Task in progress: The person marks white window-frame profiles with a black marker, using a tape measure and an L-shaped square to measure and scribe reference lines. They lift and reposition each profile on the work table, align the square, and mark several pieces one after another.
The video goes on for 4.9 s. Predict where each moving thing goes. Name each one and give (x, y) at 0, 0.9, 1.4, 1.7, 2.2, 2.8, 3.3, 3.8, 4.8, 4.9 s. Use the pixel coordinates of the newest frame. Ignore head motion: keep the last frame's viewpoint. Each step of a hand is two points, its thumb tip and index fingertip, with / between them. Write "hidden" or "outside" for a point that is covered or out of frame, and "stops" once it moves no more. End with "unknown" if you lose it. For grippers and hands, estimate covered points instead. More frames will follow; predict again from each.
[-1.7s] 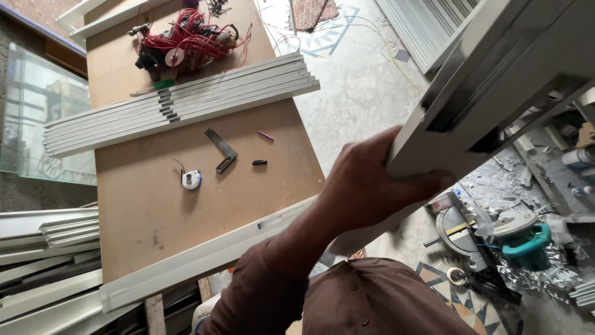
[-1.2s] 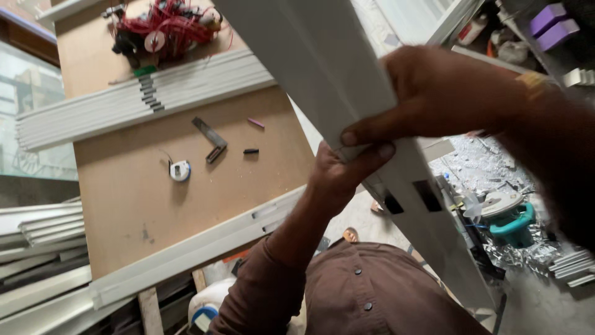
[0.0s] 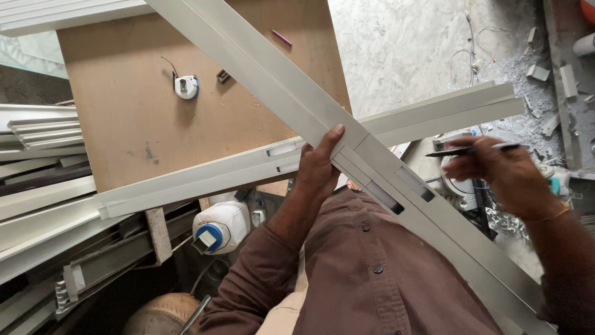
black marker: (472, 150) (434, 123) (429, 117) (428, 119) (430, 120) (454, 150) (457, 148) (425, 127) (412, 122) (411, 122)
left hand: (337, 128)/(342, 125) (351, 132)/(355, 128) stops
right hand: (473, 147)/(448, 148) (409, 140)/(400, 134) (402, 133)/(394, 130) (402, 133)/(395, 130) (404, 136)/(399, 132) (428, 165)/(422, 161) (435, 161)/(426, 160) (416, 132)/(398, 136) (402, 130)/(399, 129) (402, 130)/(398, 129)

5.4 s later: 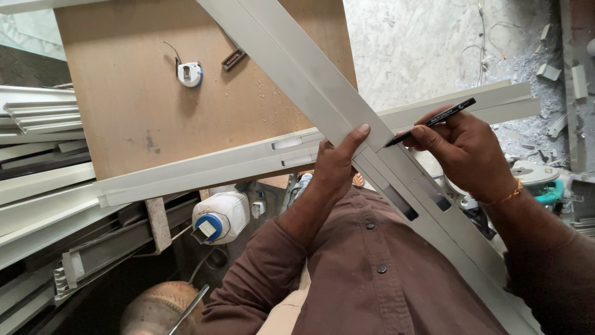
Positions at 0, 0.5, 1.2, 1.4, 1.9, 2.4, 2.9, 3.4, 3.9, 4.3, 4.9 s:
white slotted frame profile: (413, 173) (411, 172) (408, 170) (393, 163) (348, 157) (279, 145) (277, 104) (278, 101) (275, 101) (272, 94) (270, 89)
white slotted frame profile: (394, 195) (393, 194) (390, 192) (376, 185) (343, 170) (279, 155) (279, 116) (278, 113) (277, 114) (282, 125) (281, 123)
black marker: (430, 122) (446, 142) (511, 132) (464, 189) (393, 168) (298, 133) (304, 83) (308, 82) (314, 65) (305, 53) (303, 59)
left hand: (363, 128)/(366, 123) (361, 128)/(364, 124) (356, 128)/(360, 125) (335, 122)/(341, 119) (269, 117)/(289, 117) (215, 121)/(225, 124) (214, 112)/(221, 112) (226, 117)/(210, 114) (257, 117)/(254, 111) (266, 127)/(259, 125) (247, 107)/(239, 88)
right hand: (419, 130)/(416, 130) (436, 151)/(433, 146) (502, 135)/(490, 137) (444, 200)/(434, 185) (393, 206)/(380, 168) (322, 177)/(302, 134) (328, 104)/(308, 84) (331, 100)/(312, 84) (320, 91)/(314, 70) (314, 78)/(306, 60) (314, 82)/(302, 62)

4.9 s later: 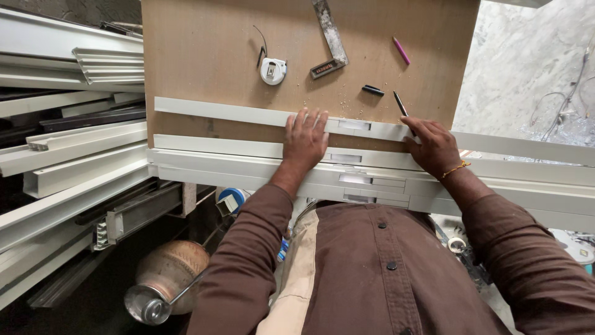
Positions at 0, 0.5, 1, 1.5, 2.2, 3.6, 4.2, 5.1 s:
white slotted frame profile: (355, 127) (349, 137) (356, 136) stops
white slotted frame profile: hidden hidden hidden hidden outside outside outside (325, 57)
white slotted frame profile: hidden hidden hidden hidden outside outside (354, 5) (322, 80)
black marker: (404, 113) (411, 114) (427, 95) (417, 89) (360, 96) (311, 61) (304, 28) hidden
black marker cap: (373, 90) (373, 90) (373, 87) (377, 96) (365, 84) (305, 59) (288, 24) hidden
left hand: (325, 136)/(325, 115) (324, 131)/(322, 122) (373, 86)/(376, 78) (374, 99)/(375, 88) (360, 107)/(360, 104) (319, 57)/(319, 55) (301, 13)/(306, 14) (286, 56)/(281, 56)
right hand: (406, 138)/(403, 117) (411, 134)/(414, 117) (437, 92)/(432, 86) (428, 87)/(423, 85) (428, 59)/(431, 48) outside/(592, 13) outside (539, 101)/(523, 110)

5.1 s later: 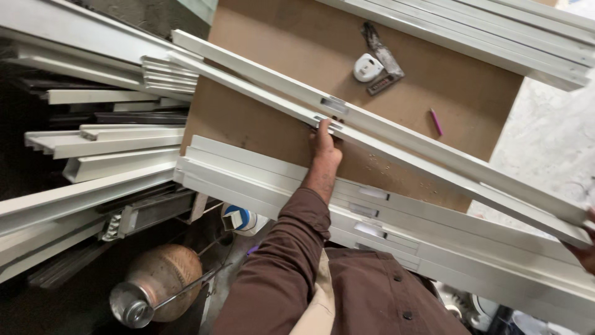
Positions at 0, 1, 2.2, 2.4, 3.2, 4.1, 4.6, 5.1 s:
white slotted frame profile: (363, 118) (373, 118) (380, 148) stops
white slotted frame profile: (355, 138) (362, 138) (375, 165) stops
black marker: hidden (314, 115) (343, 153) (343, 153) (344, 155) (344, 154) (344, 154) (418, 174)
black marker cap: hidden (315, 105) (352, 152) (353, 152) (354, 153) (354, 153) (353, 153) (403, 173)
left hand: (328, 111)/(322, 108) (335, 115)/(320, 116) (338, 164)/(335, 151) (339, 164)/(335, 152) (340, 164)/(337, 152) (341, 165)/(337, 149) (340, 167)/(335, 149) (402, 178)/(401, 153)
right hand: (560, 207)/(543, 210) (532, 202)/outside (522, 213)/(548, 179) (496, 212)/(506, 189) (475, 197)/(485, 187) (480, 199)/(485, 187) (483, 200)/(486, 188) (427, 172)/(424, 158)

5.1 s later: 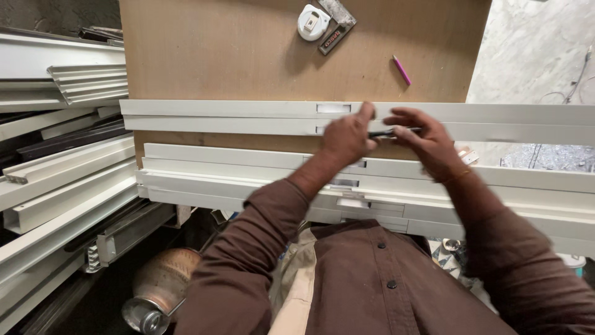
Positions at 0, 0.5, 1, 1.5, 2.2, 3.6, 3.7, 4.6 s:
black marker: (392, 133) (408, 104) (435, 54) (402, 152) (368, 195) (570, 134) (570, 134) (572, 121)
black marker cap: (377, 135) (389, 102) (403, 65) (382, 124) (364, 186) hidden hidden hidden
white and blue tape measure: (312, 22) (312, 22) (317, 19) (280, 54) (326, 199) (281, 115) stops
left hand: (377, 140)/(370, 113) (389, 143)/(399, 78) (320, 36)/outside (272, 43)/(285, 40) (333, 212)/(346, 198) (298, 117)/(295, 111) stops
right hand: (400, 130)/(395, 114) (390, 122)/(383, 113) (422, 52)/(422, 50) (410, 193)/(396, 144) (345, 212)/(349, 195) (537, 116)/(573, 96) (536, 114)/(570, 95) (571, 105)/(561, 100)

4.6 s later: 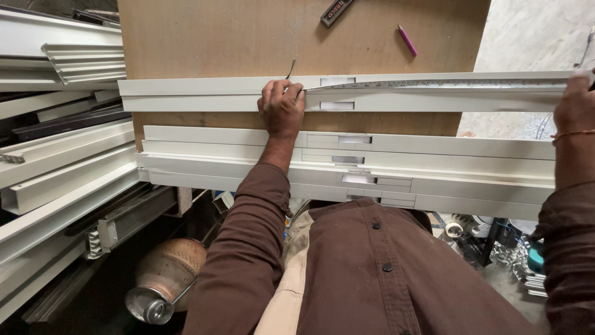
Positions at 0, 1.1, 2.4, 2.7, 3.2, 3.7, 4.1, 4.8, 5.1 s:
black marker: (590, 82) (436, 42) (424, 89) (424, 89) (426, 131) (442, 118) (422, 80) (421, 86) (419, 88)
white and blue tape measure: (284, 93) (290, 91) (291, 92) (292, 92) (290, 93) (281, 81) (284, 48) (270, 52) (270, 52)
L-shaped metal square: (337, 9) (337, 9) (337, 9) (337, 9) (337, 9) (337, 9) (337, 9) outside (358, 24)
left hand: (304, 91)/(302, 82) (306, 90)/(304, 80) (306, 92)/(304, 83) (306, 91)/(304, 82) (307, 93)/(303, 90) (306, 89)/(288, 64) (301, 52)/(295, 36) (350, 9)/outside (349, 56)/(357, 31)
right hand: (590, 63)/(578, 61) (430, 42)/(449, 57) (408, 88)/(405, 82) (409, 88)/(404, 82) (410, 136)/(405, 129) (424, 120)/(425, 112) (405, 111)/(409, 71) (409, 114)/(409, 75) (409, 114)/(409, 77)

